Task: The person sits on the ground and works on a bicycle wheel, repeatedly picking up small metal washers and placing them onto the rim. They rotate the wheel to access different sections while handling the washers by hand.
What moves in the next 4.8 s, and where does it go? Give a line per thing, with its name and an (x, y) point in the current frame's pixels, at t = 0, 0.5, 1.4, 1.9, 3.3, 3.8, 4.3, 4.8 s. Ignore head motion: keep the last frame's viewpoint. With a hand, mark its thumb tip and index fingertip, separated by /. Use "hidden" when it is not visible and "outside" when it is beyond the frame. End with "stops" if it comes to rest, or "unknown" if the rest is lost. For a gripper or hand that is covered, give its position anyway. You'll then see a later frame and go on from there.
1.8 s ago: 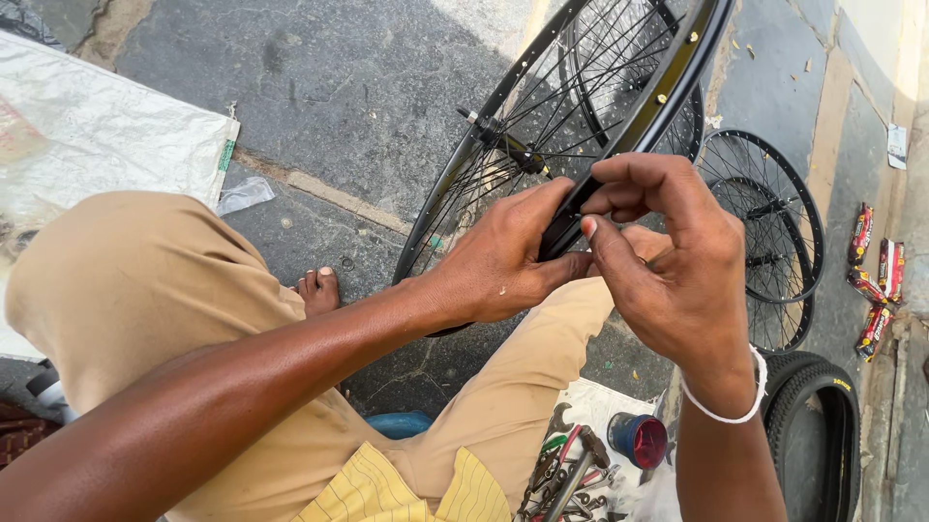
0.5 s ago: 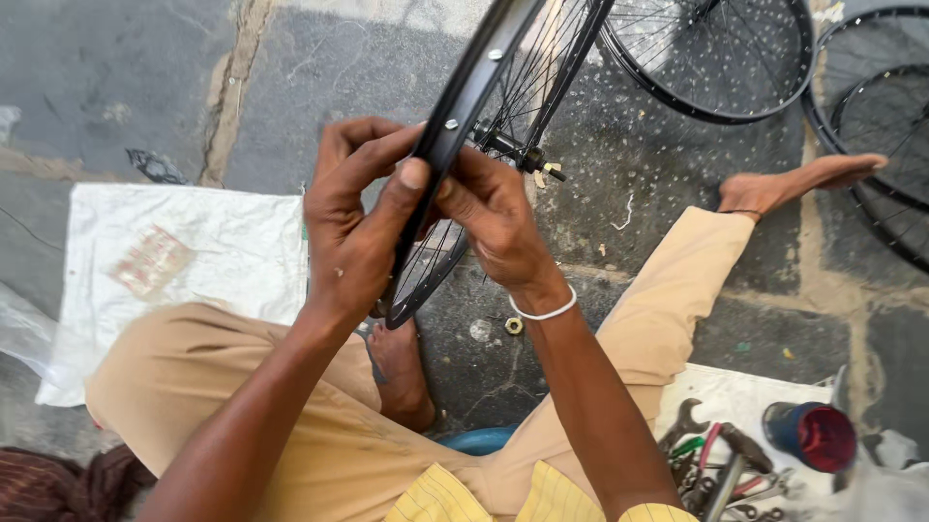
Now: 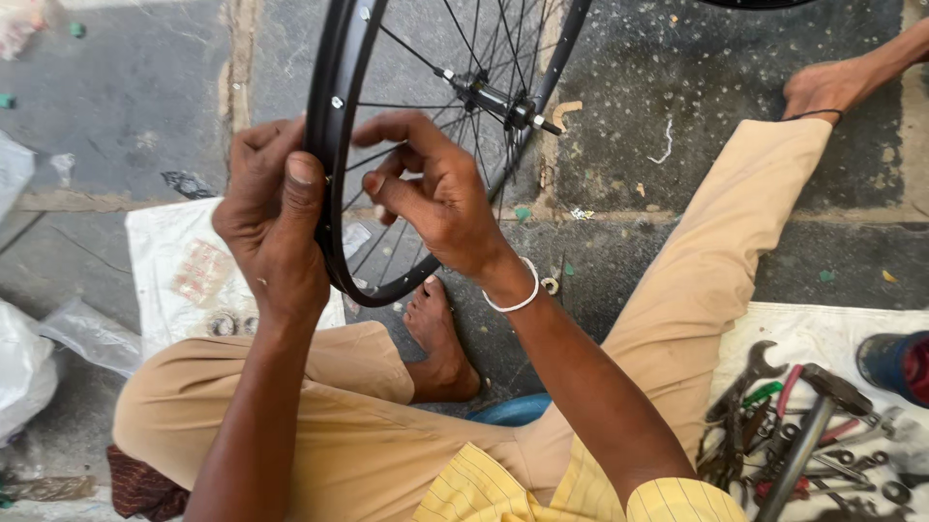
black spoked bicycle wheel: (491, 99) (460, 110) (496, 105) (503, 106) (482, 94) (486, 96) (458, 81) (399, 102)
small round metal spoke wrench: (550, 286) (550, 282) (367, 188) (370, 193) (339, 182) (343, 177) (481, 120) (541, 266)
left hand: (301, 159)/(307, 122) (307, 142)/(335, 131) (302, 187)/(313, 154) (313, 190)/(303, 143) (290, 184)/(301, 158) (292, 184)/(302, 164) (299, 192)/(335, 215) (414, 153)/(369, 98)
right hand: (384, 178)/(379, 144) (565, 300)/(554, 288) (355, 214)/(359, 161) (361, 179)/(351, 131) (350, 198)/(333, 139) (345, 216)/(339, 169) (470, 152)/(487, 145) (555, 231)/(562, 229)

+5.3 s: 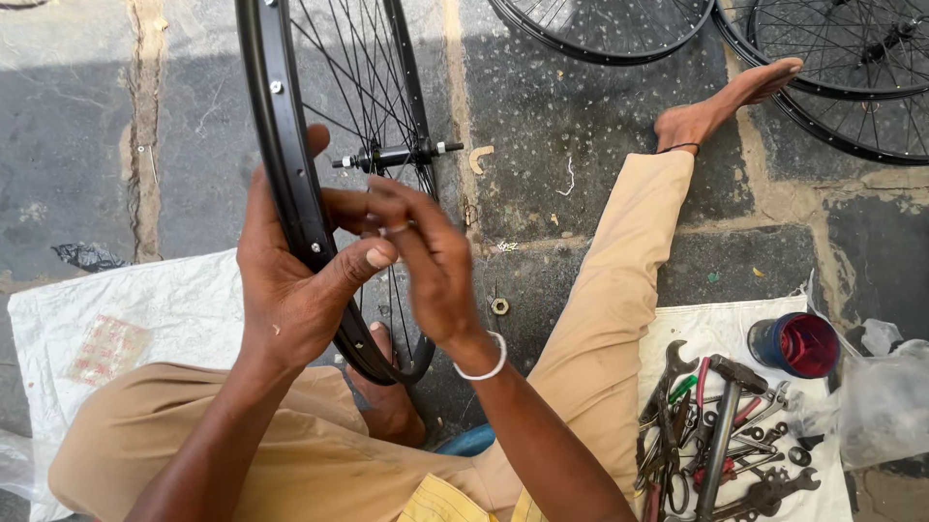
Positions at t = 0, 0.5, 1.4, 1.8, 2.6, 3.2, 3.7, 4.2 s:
black spoked bicycle wheel: (389, 158) (386, 172) (383, 175) (361, 187) (320, 165) (337, 184) (318, 209) (315, 215)
left hand: (397, 248)/(319, 155) (394, 252)/(341, 185) (408, 250)/(396, 186) (400, 230)/(362, 186) (394, 247)/(363, 211) (439, 264)/(410, 233) (425, 263)/(396, 223) (434, 266)/(396, 231)
right hand: (401, 234)/(382, 211) (418, 198)/(423, 217) (432, 215)/(415, 201) (424, 202)/(425, 160) (519, 244)/(530, 235) (535, 172)/(531, 173) (369, 201)/(354, 177) (351, 224)/(317, 175)

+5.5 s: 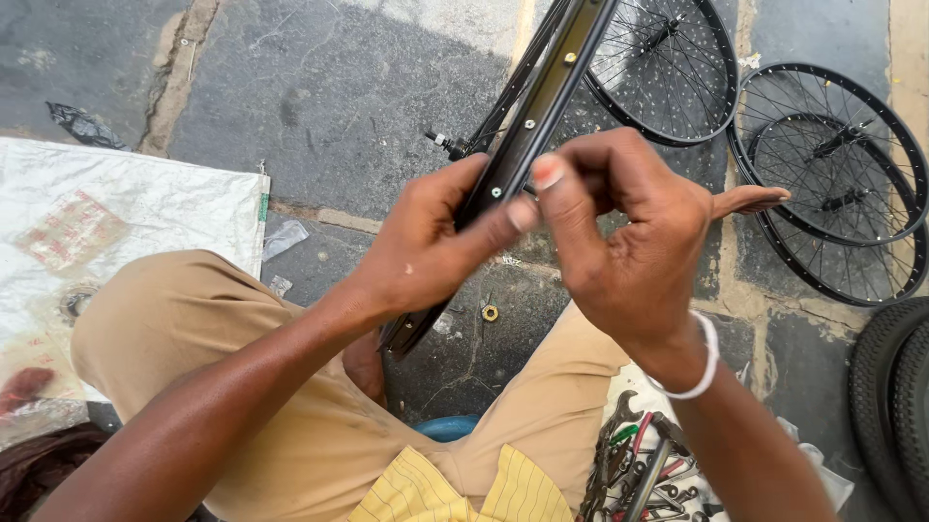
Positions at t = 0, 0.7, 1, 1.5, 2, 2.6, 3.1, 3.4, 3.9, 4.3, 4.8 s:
black spoked bicycle wheel: (493, 160) (521, 162) (519, 166) (513, 162) (501, 123) (492, 134) (470, 150) (471, 164) (448, 157) (435, 164) (463, 162)
left hand: (526, 217)/(521, 205) (360, 225)/(365, 183) (354, 229)/(368, 197) (431, 321)/(385, 238) (455, 209)/(426, 167) (538, 243)/(493, 180) (531, 245)/(503, 206) (535, 265)/(517, 211) (548, 261)/(527, 204) (548, 270)/(523, 219) (478, 211)/(475, 154)
right hand: (548, 160)/(552, 170) (378, 244)/(362, 221) (395, 250)/(373, 229) (456, 228)/(457, 209) (468, 191)/(480, 152) (498, 267)/(504, 261) (489, 272)/(497, 264) (497, 261)/(500, 257) (573, 213)/(599, 168) (541, 217)/(544, 158) (587, 208)/(600, 193)

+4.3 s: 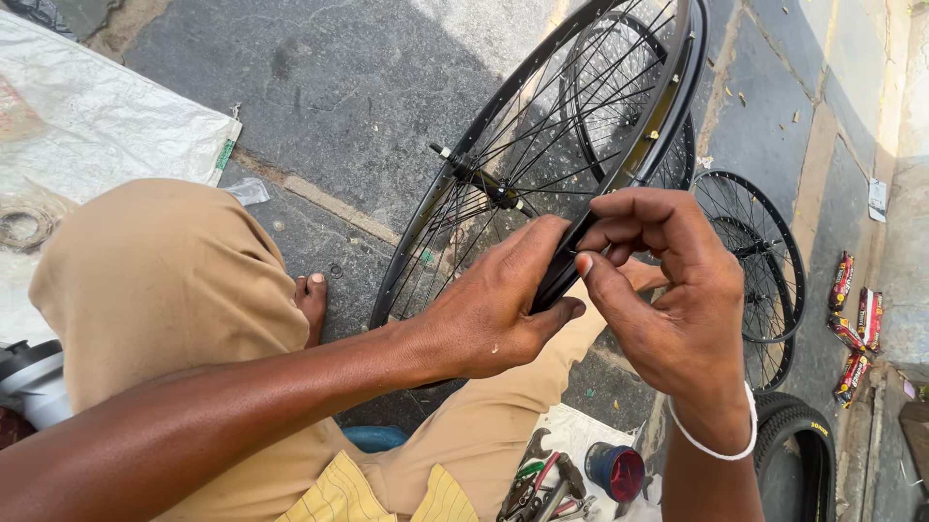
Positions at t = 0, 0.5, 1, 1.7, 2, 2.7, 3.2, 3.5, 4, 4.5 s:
black spoked bicycle wheel: (486, 184) (517, 190) (546, 211) (527, 206) (535, 199) (534, 213) (548, 219) (541, 218) (538, 219) (538, 192)
left hand: (576, 314)/(562, 259) (523, 243)/(527, 185) (432, 248)/(433, 196) (395, 246)/(390, 194) (395, 231)/(387, 185) (407, 266)/(394, 214) (417, 263)/(411, 210) (408, 264)/(402, 208) (408, 259)/(402, 208) (407, 253)/(394, 276)
right hand: (584, 263)/(605, 210) (635, 267)/(647, 255) (432, 262)/(420, 236) (404, 249)/(389, 234) (398, 265)/(410, 237) (451, 271)/(432, 257) (417, 282)/(420, 243) (421, 269)/(413, 251) (414, 285)/(425, 253) (474, 233)/(483, 224)

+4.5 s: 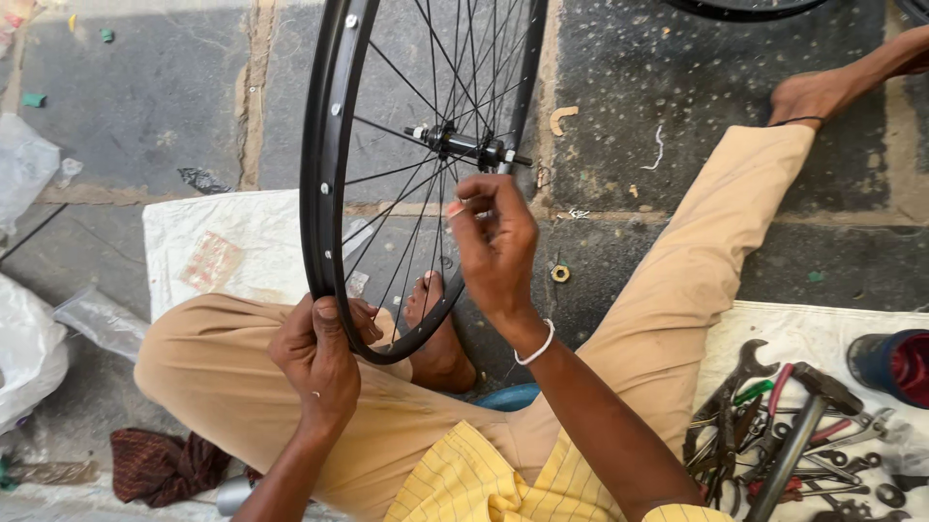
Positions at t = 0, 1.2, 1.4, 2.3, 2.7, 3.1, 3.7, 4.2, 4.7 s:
black spoked bicycle wheel: (464, 146) (436, 124) (439, 131) (384, 132) (381, 161) (377, 170) (353, 162) (362, 167) (417, 162)
left hand: (323, 291)/(358, 304) (441, 236)/(390, 177) (438, 254)/(408, 172) (455, 236)/(420, 182) (470, 238)/(436, 183) (477, 255)/(454, 217) (479, 235)/(441, 192) (486, 231)/(451, 190) (322, 211)/(339, 166)
right hand: (458, 215)/(460, 202) (481, 175)/(482, 195) (454, 195)/(442, 179) (556, 241)/(564, 228) (566, 246)/(573, 235) (567, 198)/(568, 193) (437, 193)/(416, 104) (437, 192)/(408, 94) (384, 220)/(362, 218)

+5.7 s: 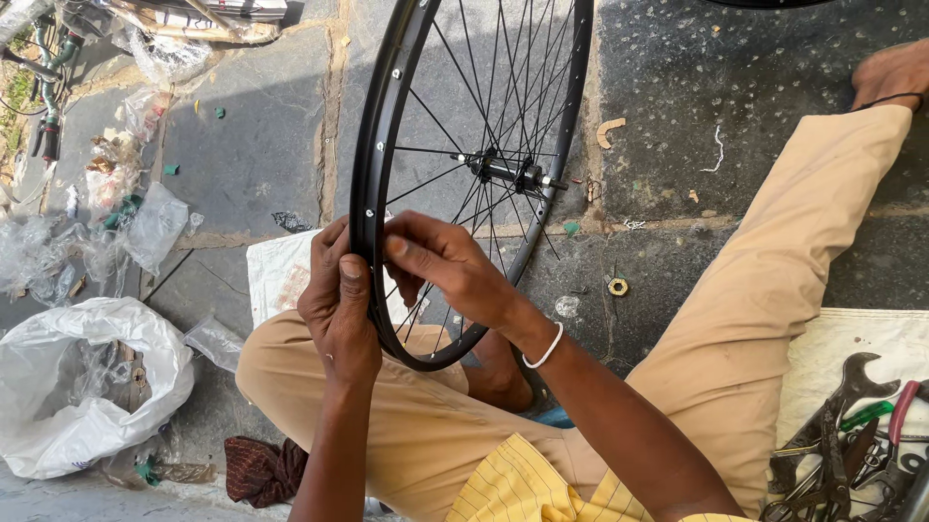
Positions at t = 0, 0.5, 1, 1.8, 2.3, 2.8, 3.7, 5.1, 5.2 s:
black spoked bicycle wheel: (504, 170) (502, 171) (503, 174) (401, 198) (361, 195) (350, 201) (354, 217) (383, 218) (413, 213)
left hand: (351, 264)/(365, 225) (350, 267)/(367, 228) (354, 267)/(363, 229) (404, 245)/(357, 196) (414, 271)/(383, 220) (418, 251)/(358, 190) (422, 295)/(403, 251) (328, 244)/(342, 204) (329, 261)/(351, 222)
right hand: (388, 261)/(383, 266) (394, 283)/(378, 247) (385, 281)/(374, 251) (460, 205)/(467, 189) (480, 211)/(471, 166) (622, 229)/(642, 228) (626, 200)/(621, 198) (385, 246)/(371, 227) (381, 269)/(368, 241)

